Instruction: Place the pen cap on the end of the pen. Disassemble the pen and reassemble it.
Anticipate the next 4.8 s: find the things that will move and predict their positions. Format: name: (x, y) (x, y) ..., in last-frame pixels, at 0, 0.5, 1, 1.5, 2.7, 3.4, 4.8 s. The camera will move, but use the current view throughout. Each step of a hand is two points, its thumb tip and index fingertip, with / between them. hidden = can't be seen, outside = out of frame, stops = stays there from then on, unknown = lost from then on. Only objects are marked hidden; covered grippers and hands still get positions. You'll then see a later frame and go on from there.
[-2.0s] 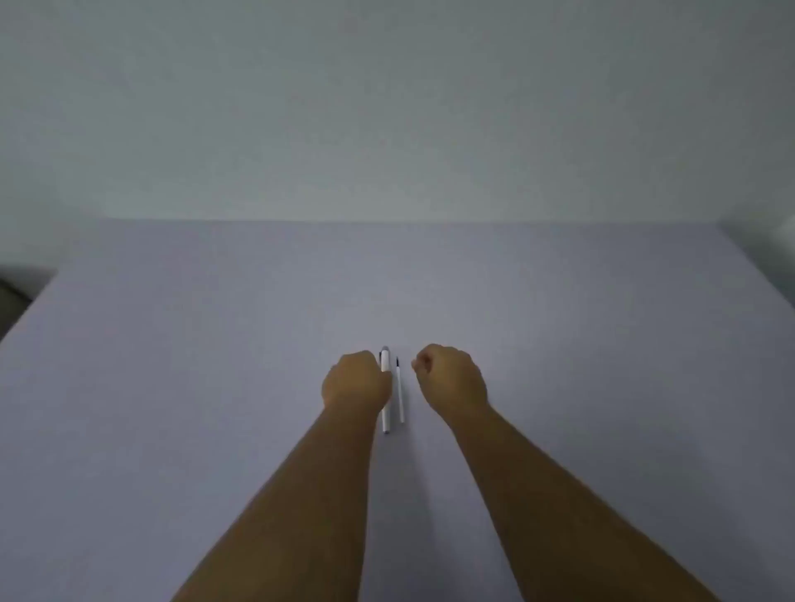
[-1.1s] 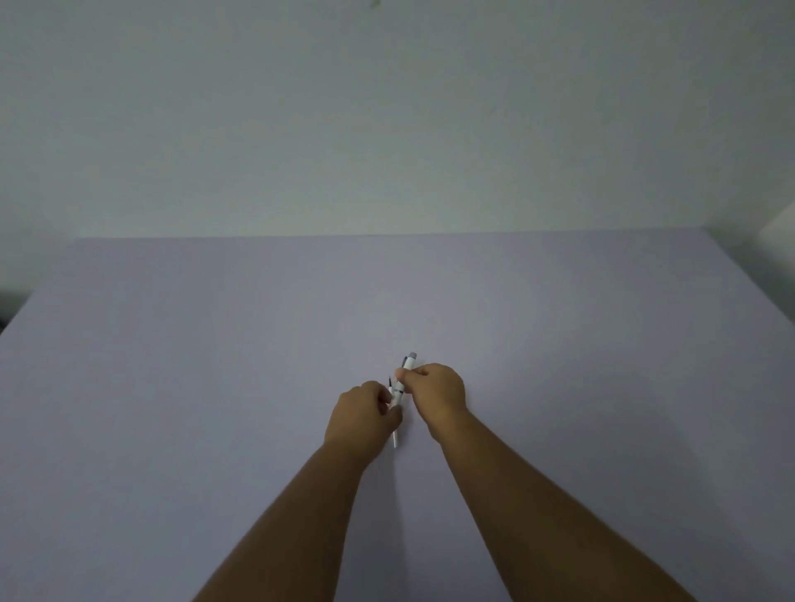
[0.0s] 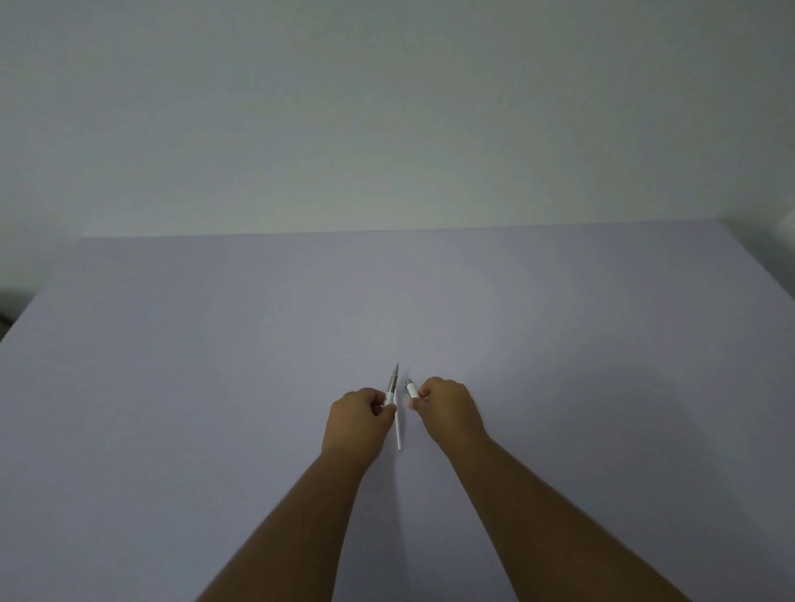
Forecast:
white pen barrel: (388, 403) (395, 398) (399, 400) (399, 400) (402, 400) (403, 399) (379, 411)
silver pen tip section: (394, 379) (406, 377) (411, 381) (413, 384) (416, 384) (419, 382) (432, 402)
right hand: (412, 389)/(423, 402) (398, 369)/(406, 387) (401, 372)/(405, 381) (402, 374)/(407, 386) (412, 370)/(413, 369) (417, 372)/(413, 371) (434, 395)/(434, 395)

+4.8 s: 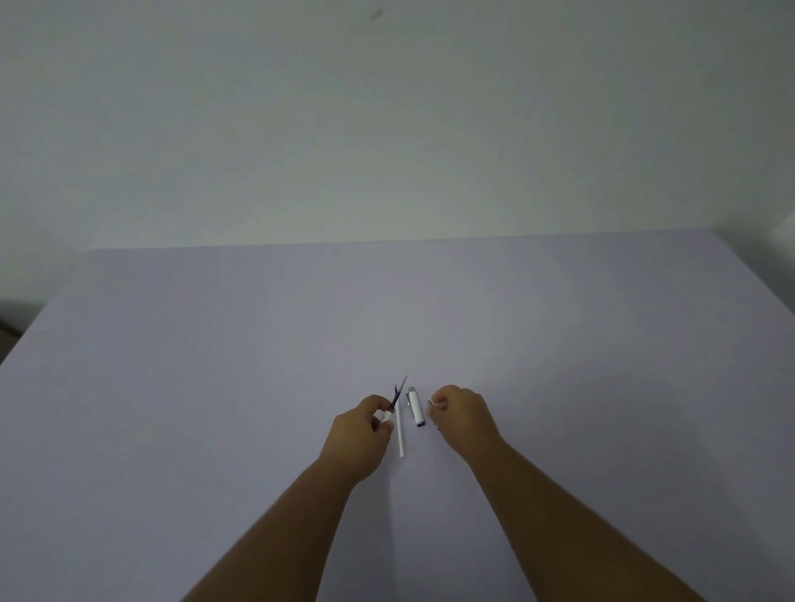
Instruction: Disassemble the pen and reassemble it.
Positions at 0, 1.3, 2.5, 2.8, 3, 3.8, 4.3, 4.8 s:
white pen barrel: (383, 418) (381, 423) (378, 430) (385, 425) (389, 424) (380, 416) (395, 420) (402, 421)
silver pen tip section: (434, 410) (444, 411) hidden hidden hidden hidden (433, 361) (425, 380)
white ink cartridge: (399, 423) (399, 423) (409, 385) (408, 388) (408, 395) (389, 399) (404, 400) (408, 402)
dark-tipped ink cartridge: (397, 396) (457, 397) (455, 394) (455, 394) hidden hidden hidden hidden
left hand: (385, 415)/(392, 408) (383, 428)/(385, 422) (384, 432)/(381, 429) (391, 428)/(390, 424) (394, 427)/(394, 422) (385, 418)/(392, 398) (398, 421)/(404, 399) (406, 421)/(413, 400)
right hand: (435, 403)/(436, 403) (456, 392)/(460, 400) (402, 397)/(397, 404) (400, 405)/(398, 414) (417, 383)/(415, 396) (441, 401)/(447, 408) (436, 353)/(433, 356) (425, 373)/(426, 372)

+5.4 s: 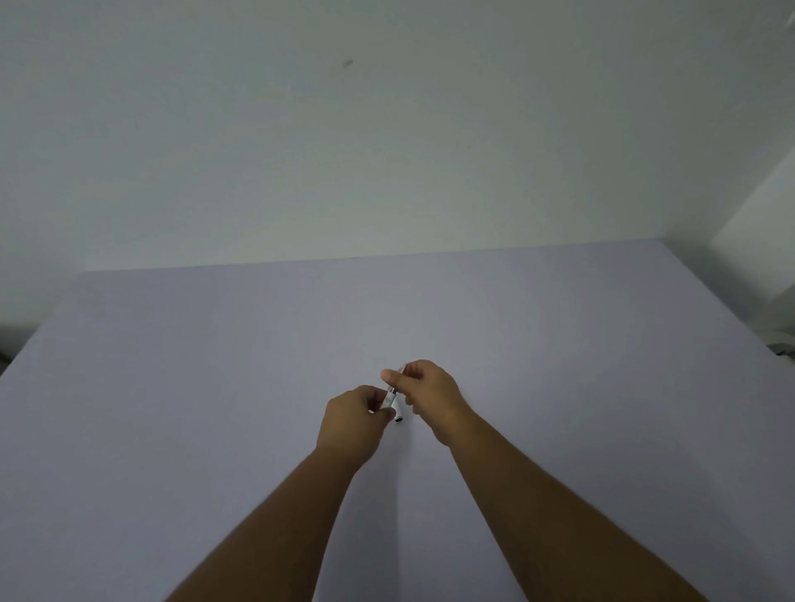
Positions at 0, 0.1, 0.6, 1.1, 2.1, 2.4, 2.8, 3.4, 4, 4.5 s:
white pen barrel: (385, 406) (382, 402) (387, 404) (390, 400) (393, 402) (395, 402) (392, 400) (382, 405) (359, 436) (368, 436)
white pen cap: (397, 410) (397, 410) (397, 410) (397, 410) (397, 410) (397, 410) (397, 410) (397, 410) (391, 400) (386, 371)
silver pen tip section: (397, 382) (394, 379) (401, 380) (402, 381) (406, 383) (407, 386) (404, 381) (390, 383) (367, 396) (378, 398)
left hand: (387, 404)/(388, 398) (385, 402)/(386, 396) (388, 403)/(385, 399) (392, 405)/(391, 406) (396, 406)/(396, 406) (398, 407)/(395, 406) (397, 403)/(396, 403) (388, 406)/(384, 403) (372, 425)/(366, 424) (384, 423)/(374, 423)
right hand: (383, 370)/(395, 382) (387, 368)/(387, 378) (383, 369)/(408, 390) (388, 371)/(406, 387) (390, 368)/(412, 388) (388, 370)/(404, 388) (392, 371)/(396, 381) (390, 360)/(393, 372) (389, 384)/(393, 402) (381, 371)/(381, 371)

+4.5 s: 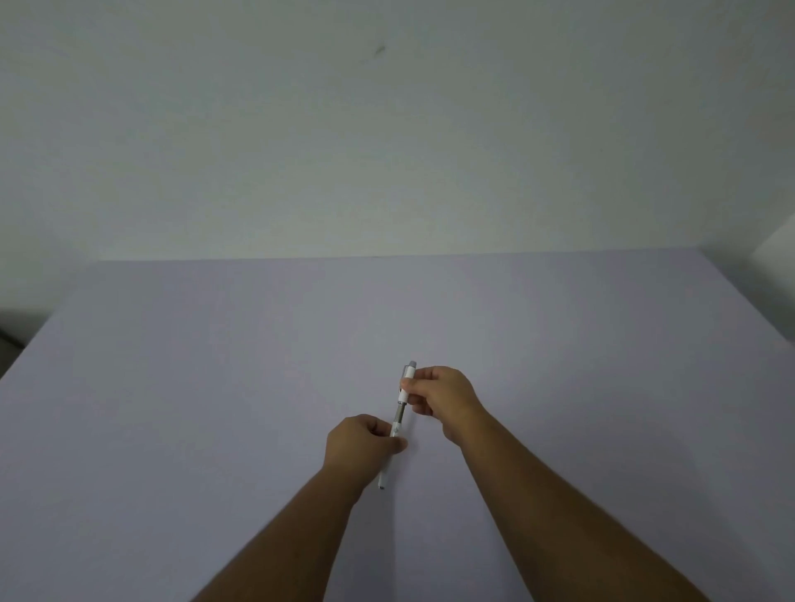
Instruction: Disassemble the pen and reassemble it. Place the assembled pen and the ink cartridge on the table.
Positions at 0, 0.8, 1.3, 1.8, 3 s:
white pen barrel: (389, 453) (405, 460) (408, 454) stops
white pen cap: (407, 382) (410, 409) (403, 405) stops
dark-tipped ink cartridge: hidden hidden (449, 419) (431, 423) (432, 425)
left hand: (406, 440)/(395, 440) (417, 448)/(410, 447) (418, 438)/(405, 436) (414, 433)/(403, 431) (414, 434)/(396, 429)
right hand: (403, 383)/(403, 382) (444, 395)/(439, 406) (456, 425)/(457, 425) (438, 430)/(437, 431) (433, 432)/(438, 433)

